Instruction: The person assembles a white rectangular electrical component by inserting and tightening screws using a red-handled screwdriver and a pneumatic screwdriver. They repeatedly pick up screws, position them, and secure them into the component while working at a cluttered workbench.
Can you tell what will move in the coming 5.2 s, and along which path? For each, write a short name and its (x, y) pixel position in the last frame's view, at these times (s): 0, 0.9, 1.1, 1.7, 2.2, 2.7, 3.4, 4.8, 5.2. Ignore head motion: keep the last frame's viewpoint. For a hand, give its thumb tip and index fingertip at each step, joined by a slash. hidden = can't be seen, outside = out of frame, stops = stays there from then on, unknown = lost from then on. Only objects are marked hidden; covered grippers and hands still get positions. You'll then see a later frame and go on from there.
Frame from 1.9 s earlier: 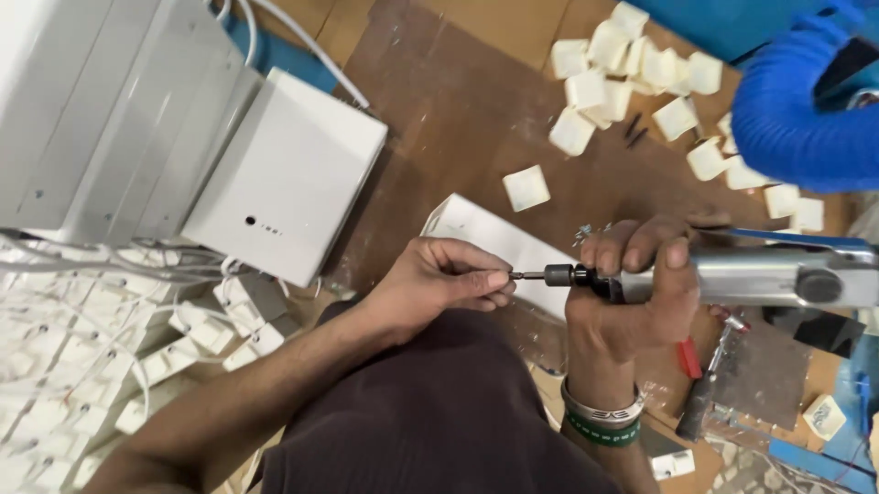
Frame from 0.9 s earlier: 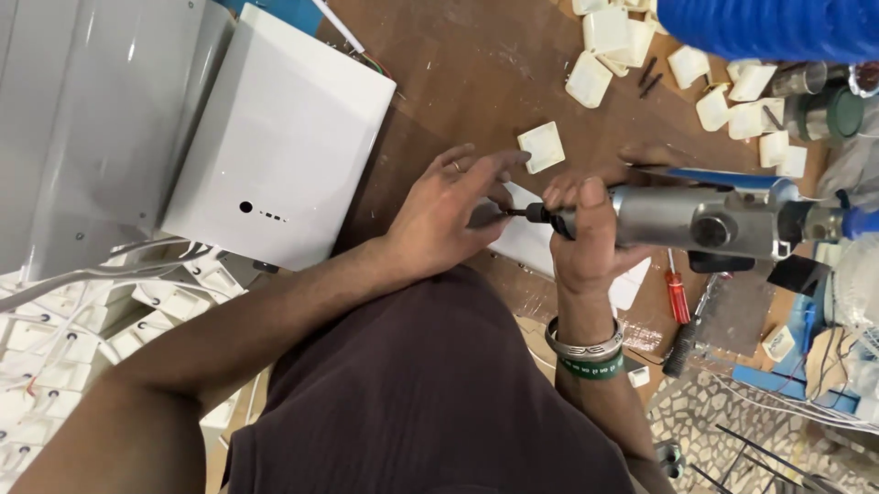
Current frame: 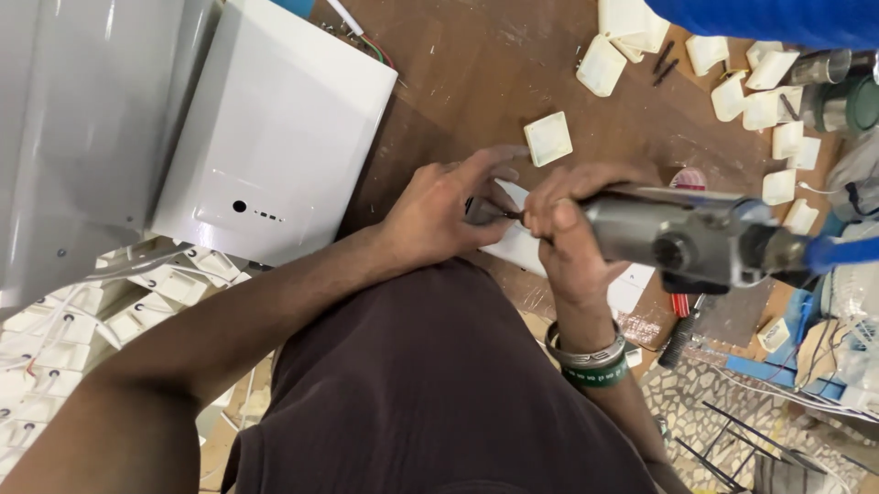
silver pneumatic screwdriver: (652, 236) (666, 266) (677, 266) (669, 269) (664, 255) (684, 247) (771, 272) (650, 284) (650, 284)
red-handled screwdriver: (680, 299) (680, 299) (680, 299) (680, 299) (680, 299) (680, 299) (680, 299) (644, 275) (788, 305)
white rectangular electrical component: (538, 247) (527, 239) (527, 240) (526, 242) (525, 243) (534, 243) (566, 256) (575, 258) (560, 252)
left hand: (504, 228)/(521, 151) (498, 229)/(520, 144) (501, 231)/(521, 148) (501, 232)/(525, 151) (500, 233)/(523, 151) (507, 232)/(533, 151) (524, 222)/(542, 184) (510, 212)/(517, 192) (488, 209)/(494, 187)
right hand: (554, 206)/(578, 186) (586, 226)/(627, 179) (593, 222)/(625, 190) (582, 222)/(614, 210) (572, 216)/(611, 196) (585, 208)/(623, 189) (735, 243)/(741, 229) (645, 294)/(661, 292) (798, 304)/(811, 307)

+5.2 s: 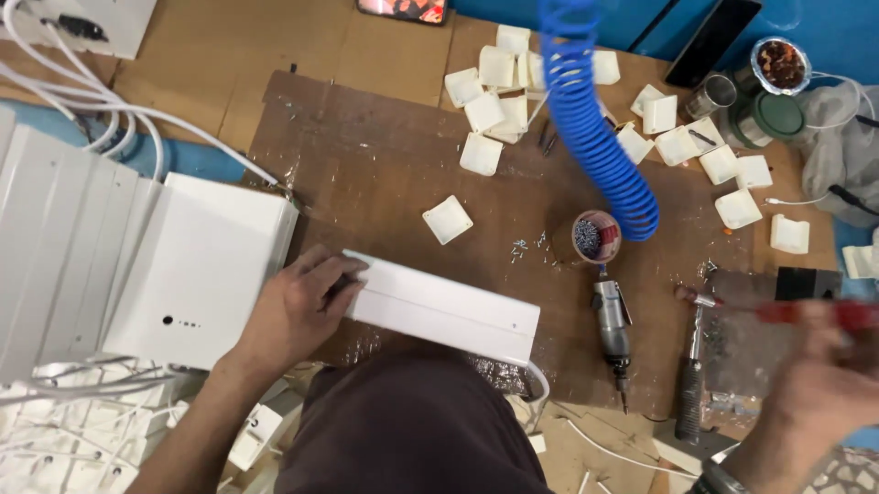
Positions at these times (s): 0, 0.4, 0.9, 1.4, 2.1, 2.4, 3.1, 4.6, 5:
red-handled screwdriver: (783, 313) (585, 272) (404, 226) (391, 229) (366, 248) (377, 263) (386, 284) (731, 317) (647, 308)
white rectangular electrical component: (437, 309) (440, 298) (424, 295) (425, 295) (428, 301) (420, 298) (416, 302) (441, 320) (435, 303)
small red-headed mallet with black grip: (692, 360) (692, 360) (692, 360) (692, 360) (692, 360) (692, 360) (692, 360) (692, 360) (702, 340)
left hand: (357, 285)/(358, 266) (358, 280)/(357, 263) (355, 281)/(356, 265) (353, 281)/(354, 265) (358, 275)/(358, 263) (361, 272)/(361, 262) (366, 281)/(362, 269) (340, 262)/(341, 252) (363, 315)/(354, 224)
right hand: (795, 308)/(817, 309) (697, 266)/(668, 270) (530, 179)/(428, 236) (519, 182)/(410, 247) (399, 222)/(376, 245) (444, 203)/(409, 242) (501, 287)/(465, 260) (776, 347)/(770, 353) (694, 355)/(715, 356)

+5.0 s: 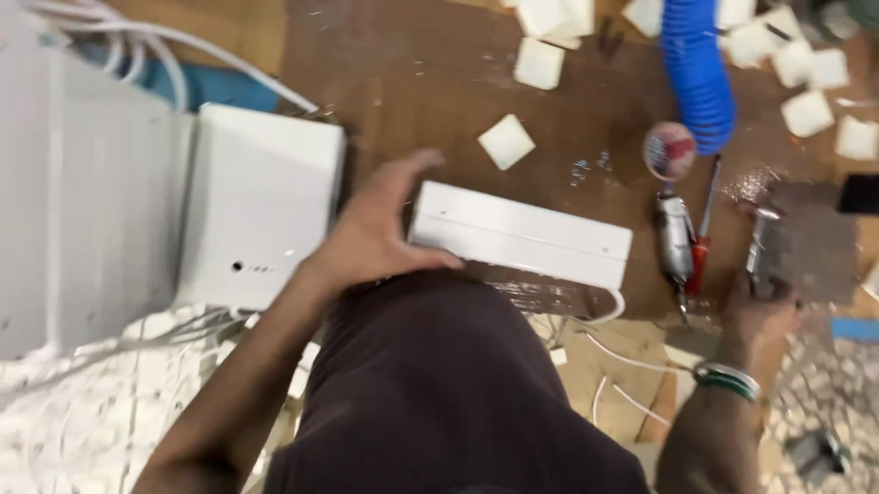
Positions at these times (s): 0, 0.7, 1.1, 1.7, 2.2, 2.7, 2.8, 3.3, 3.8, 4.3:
silver pneumatic screwdriver: (674, 240) (674, 240) (674, 240) (658, 229) (720, 254) (826, 279) (825, 271) (800, 253) (804, 239) (840, 216)
white rectangular electrical component: (519, 237) (520, 238) (514, 238) (499, 232) (581, 239) stops
small red-headed mallet with black grip: (758, 261) (750, 237) (656, 272) (660, 287) (660, 287) (660, 287) (660, 287) (660, 287) (660, 287) hidden
left hand: (450, 254)/(434, 155) (472, 268)/(450, 186) (467, 271)/(437, 198) (460, 255)/(429, 194) (532, 158)/(516, 119) (606, 181)/(607, 165) (606, 178)/(606, 162) (599, 171)/(596, 168) (653, 162)/(651, 153) (574, 243)/(585, 231)
right hand: (746, 275)/(767, 276) (733, 257)/(730, 258) (642, 297)/(665, 298) (650, 246)/(683, 230) (708, 247)/(705, 246) (819, 263)/(819, 260) (818, 256)/(814, 252) (800, 236)/(791, 232) (824, 224)/(796, 219) (878, 200)/(821, 209)

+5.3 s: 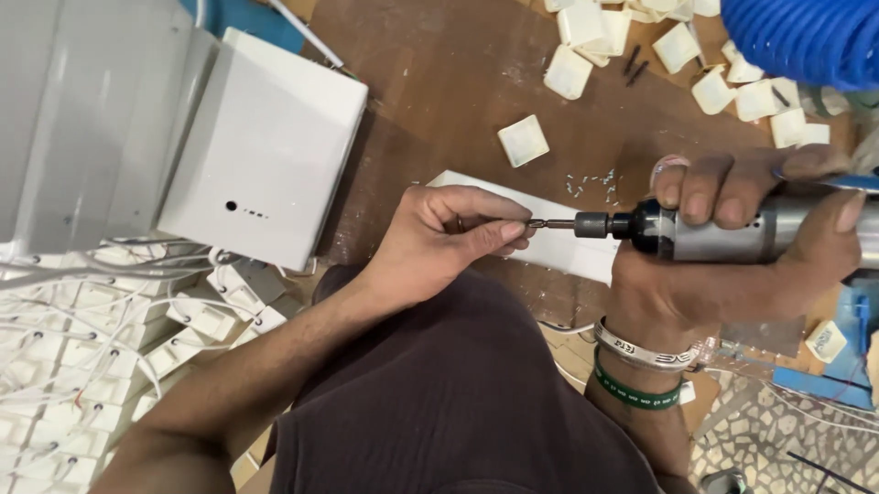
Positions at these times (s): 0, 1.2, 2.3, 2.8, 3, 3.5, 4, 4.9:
silver pneumatic screwdriver: (769, 231) (636, 206) (603, 213) (595, 223) (598, 227) (603, 215) (573, 175) (717, 223)
white rectangular electrical component: (543, 236) (534, 233) (523, 240) (520, 237) (516, 235) (523, 232) (584, 237) (563, 239)
left hand: (509, 233)/(522, 220) (489, 220)/(496, 155) (489, 229)/(491, 149) (488, 227)/(492, 149) (488, 226)/(492, 147) (495, 226)/(499, 149) (503, 218)/(510, 162) (508, 214)/(514, 208)
right hand: (848, 219)/(775, 199) (577, 181)/(588, 158) (516, 193)/(541, 169) (508, 201)/(536, 171) (504, 198)/(535, 175) (510, 197)/(526, 173) (515, 169)/(539, 151) (693, 210)/(681, 201)

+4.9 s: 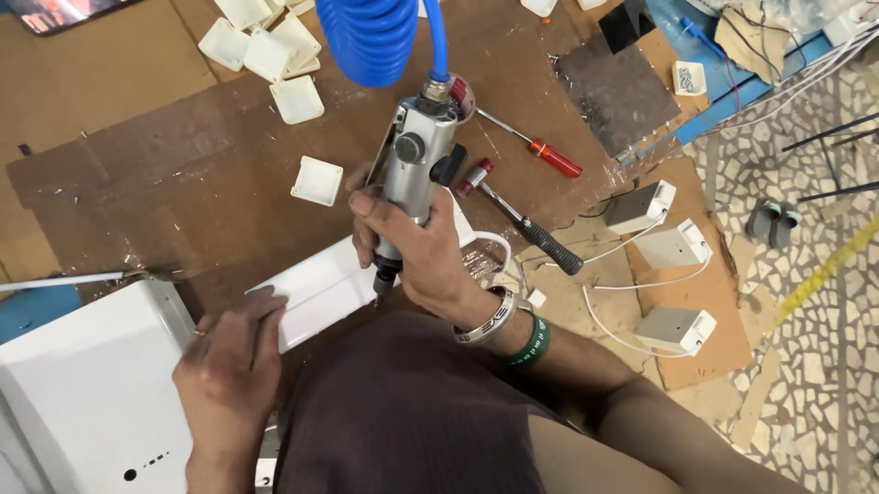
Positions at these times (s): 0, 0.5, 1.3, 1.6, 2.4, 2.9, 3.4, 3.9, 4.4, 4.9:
silver pneumatic screwdriver: (411, 176) (438, 165) (398, 182) (373, 201) (496, 111) (517, 126) (521, 133) stops
red-handled screwdriver: (536, 145) (536, 145) (536, 145) (536, 145) (536, 145) (536, 145) (536, 154) (260, 260) (112, 378) (20, 477)
white rectangular electrical component: (350, 274) (327, 280) (338, 289) (342, 287) (357, 283) (336, 288) (336, 303) (321, 287) (319, 285) (322, 295)
left hand: (277, 310)/(269, 307) (247, 327)/(229, 304) (327, 284)/(307, 261) (360, 279)/(341, 256) (394, 293)/(351, 232) (378, 278)/(341, 238) (272, 292)/(233, 271) (229, 332)/(204, 309) (245, 332)/(235, 320) (243, 338)/(237, 324)
right hand: (360, 202)/(356, 196) (393, 192)/(391, 181) (374, 206)/(358, 209) (358, 236)/(351, 229) (494, 143)/(502, 81) (519, 153)/(527, 131) (537, 154)/(551, 134) (401, 108)/(371, 127) (321, 236)/(275, 243) (211, 314)/(243, 351)

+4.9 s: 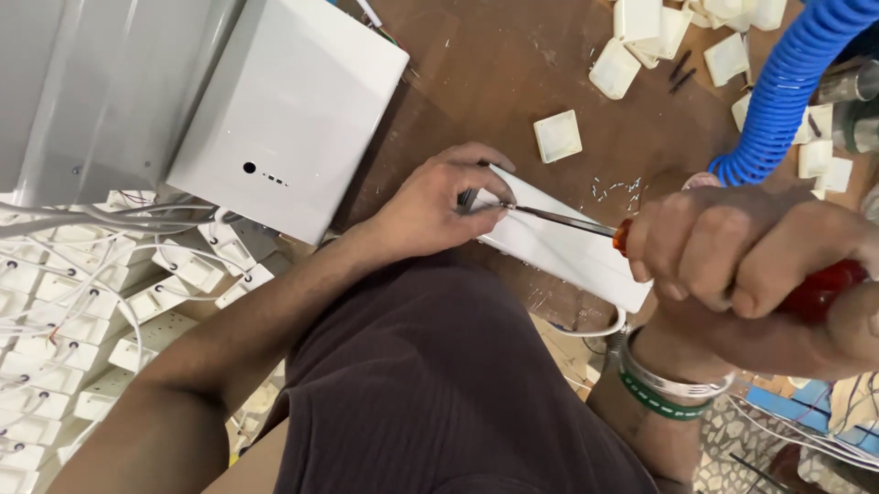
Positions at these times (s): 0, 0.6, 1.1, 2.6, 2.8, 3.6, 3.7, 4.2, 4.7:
silver pneumatic screwdriver: (715, 273) (715, 273) (715, 273) (715, 273) (715, 273) (715, 273) (715, 273) (724, 255) (792, 277)
red-handled screwdriver: (646, 242) (656, 264) (646, 243) hidden (804, 304) (682, 292) stops
white rectangular electrical component: (560, 244) (560, 248) (562, 252) (554, 230) (561, 230) (534, 245) stops
left hand: (499, 214)/(504, 201) (490, 224)/(501, 210) (493, 230)/(502, 216) (345, 232)/(362, 222) (472, 223)/(467, 138) (586, 177)/(580, 164) (582, 183)/(582, 176) (577, 171)/(572, 172) (660, 193)/(653, 176)
right hand: (871, 288)/(750, 300) (707, 311)/(690, 259) (718, 306)/(660, 235) unknown

